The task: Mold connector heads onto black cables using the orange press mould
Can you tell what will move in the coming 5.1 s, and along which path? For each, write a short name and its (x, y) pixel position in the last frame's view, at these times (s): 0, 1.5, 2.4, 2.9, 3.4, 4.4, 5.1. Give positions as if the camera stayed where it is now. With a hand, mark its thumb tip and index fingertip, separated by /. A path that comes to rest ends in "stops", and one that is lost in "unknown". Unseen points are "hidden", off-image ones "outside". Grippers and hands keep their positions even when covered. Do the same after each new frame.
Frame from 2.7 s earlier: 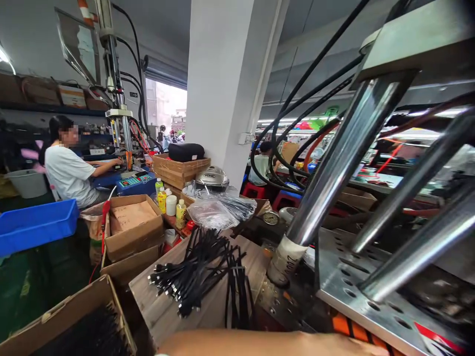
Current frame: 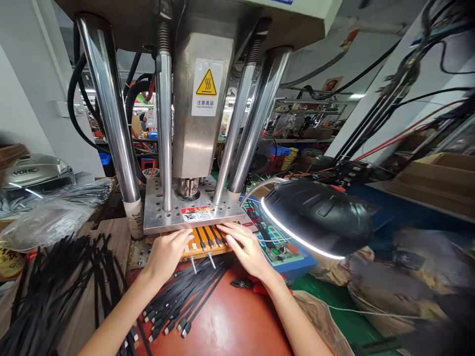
red-handled cutting pliers: (252, 287) (252, 287) (252, 287) (252, 287) (252, 287) (252, 287) (259, 275)
left hand: (191, 238)/(195, 230) (172, 256)/(183, 246) (173, 259)/(183, 247) unknown
right hand: (227, 236)/(217, 227) (217, 251)/(217, 222) (218, 253)/(219, 223) (215, 218)/(211, 215) (200, 207)/(202, 213) (336, 317)/(329, 310) (259, 264)/(256, 281)

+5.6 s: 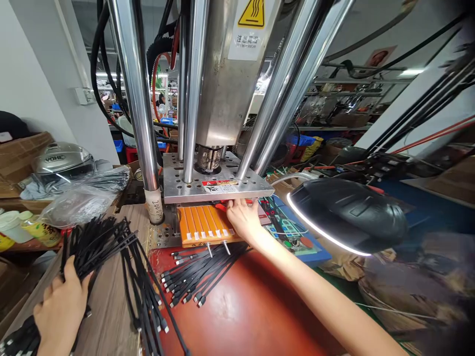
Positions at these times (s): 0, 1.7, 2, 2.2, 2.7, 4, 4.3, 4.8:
red-handled cutting pliers: (232, 205) outside outside (367, 327) hidden hidden (263, 285) (263, 285)
black cable: hidden hidden hidden hidden (137, 261) (255, 296) (254, 286) (204, 222)
black cable: hidden hidden hidden hidden (222, 270) (265, 245) (236, 294) (198, 226)
right hand: (234, 208)/(231, 206) outside outside (363, 338)/(372, 336) (238, 243)/(245, 255) (258, 250)/(242, 261) (229, 249)/(223, 264) (191, 227)/(194, 240)

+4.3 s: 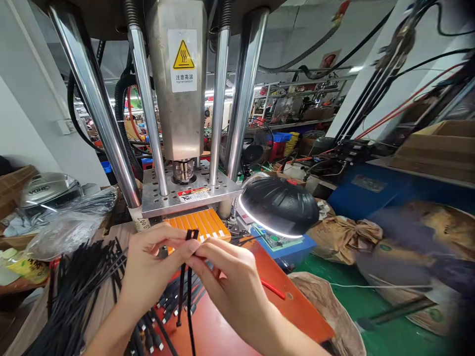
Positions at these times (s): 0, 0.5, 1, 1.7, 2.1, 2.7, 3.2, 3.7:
black cable: (182, 279) (171, 232) stops
black cable: (190, 292) (179, 237) (178, 232) hidden hidden (179, 231) stops
black cable: hidden hidden hidden hidden hidden (119, 311) (120, 312) (109, 308)
black cable: hidden hidden hidden hidden hidden (216, 272) (215, 269) (241, 257)
left hand: (195, 241)/(190, 245) (171, 230)/(170, 221) (173, 262)/(181, 245) (175, 222)/(172, 216) (173, 213)/(172, 209) (124, 260)/(122, 270) (126, 266)/(122, 272) (115, 262)/(115, 269)
right hand: (189, 253)/(188, 269) (175, 239)/(179, 251) (175, 219)/(175, 221) (174, 223)/(172, 216) unknown

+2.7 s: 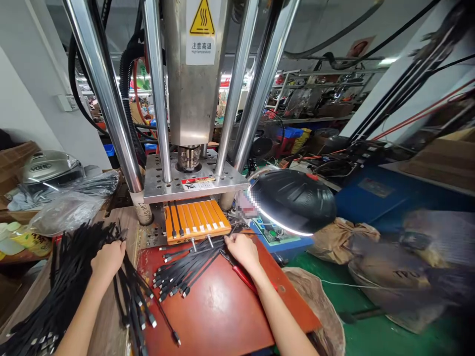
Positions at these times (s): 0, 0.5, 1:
black cable: (117, 287) (118, 287) (108, 283)
black cable: (212, 259) (212, 256) (243, 248)
right hand: (225, 236)/(228, 246) (231, 229)/(223, 234) (227, 246)/(217, 247)

